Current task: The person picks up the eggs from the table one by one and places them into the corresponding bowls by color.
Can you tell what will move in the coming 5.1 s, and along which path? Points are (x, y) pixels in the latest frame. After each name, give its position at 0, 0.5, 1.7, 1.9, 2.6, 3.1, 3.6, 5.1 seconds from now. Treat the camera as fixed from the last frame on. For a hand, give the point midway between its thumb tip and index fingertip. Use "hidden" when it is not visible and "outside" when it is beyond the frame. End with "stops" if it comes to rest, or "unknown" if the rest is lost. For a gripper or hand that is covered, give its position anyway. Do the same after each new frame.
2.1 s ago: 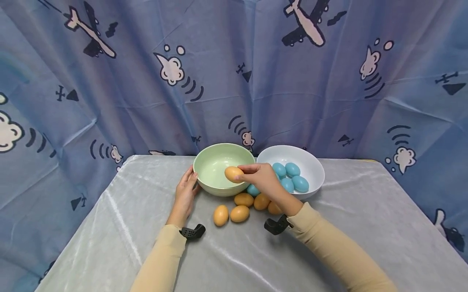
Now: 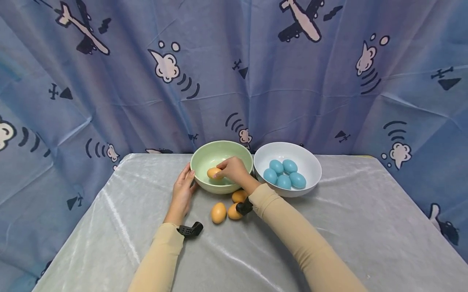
right hand: (223, 172) (223, 174) (223, 169) (223, 167) (226, 186) (226, 199) (225, 205) (222, 209)

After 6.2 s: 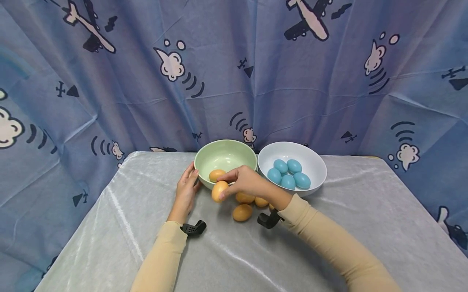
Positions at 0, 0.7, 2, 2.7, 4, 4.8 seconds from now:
orange egg: (219, 191) (223, 168) (222, 158) (223, 163) (223, 168) (223, 164)
right hand: (225, 188) (230, 163) (230, 155) (231, 160) (230, 166) (228, 157)

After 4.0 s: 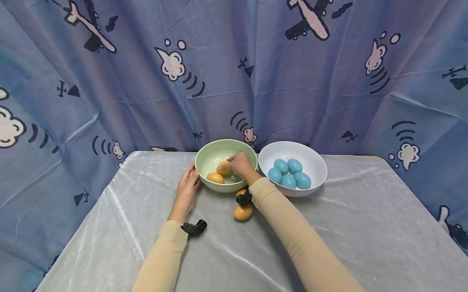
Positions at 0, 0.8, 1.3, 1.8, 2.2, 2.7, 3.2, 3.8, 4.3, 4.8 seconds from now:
orange egg: (244, 213) (244, 213) (244, 213) (244, 213) (244, 213) (244, 213) (244, 213) (241, 212) (240, 210) (236, 188)
right hand: (231, 165) (229, 156) (230, 166) (234, 181) (243, 192) (249, 199) (250, 203) (249, 210) (247, 207) (245, 186)

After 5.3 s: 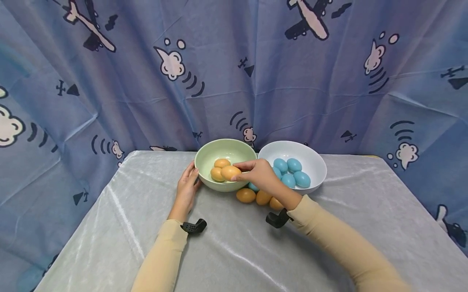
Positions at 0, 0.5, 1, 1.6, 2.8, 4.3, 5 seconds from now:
orange egg: (231, 173) (227, 165) (230, 163) (228, 165) (227, 170) (232, 175) (232, 175)
right hand: (240, 171) (235, 162) (238, 160) (237, 163) (235, 169) (253, 174) (282, 193)

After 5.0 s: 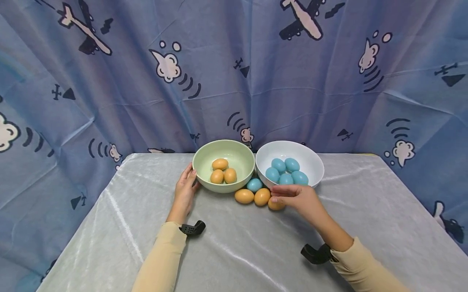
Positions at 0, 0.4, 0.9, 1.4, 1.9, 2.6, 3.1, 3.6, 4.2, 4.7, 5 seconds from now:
orange egg: (276, 204) (276, 204) (276, 204) (276, 204) (276, 204) (276, 204) (275, 209) (275, 218) (276, 219) (275, 217) (273, 216)
right hand: (280, 192) (287, 200) (295, 203) (295, 204) (293, 203) (291, 203) (290, 204) (284, 213) (283, 215) (283, 213) (281, 211)

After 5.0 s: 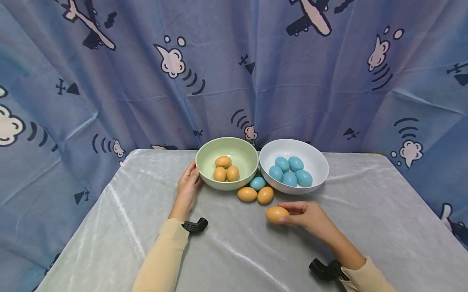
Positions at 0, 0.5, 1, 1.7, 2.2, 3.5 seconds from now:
orange egg: (277, 215) (267, 200) (251, 183) (234, 170) (226, 164) (215, 163)
right hand: (285, 211) (276, 197) (260, 181) (242, 168) (234, 164) (222, 161)

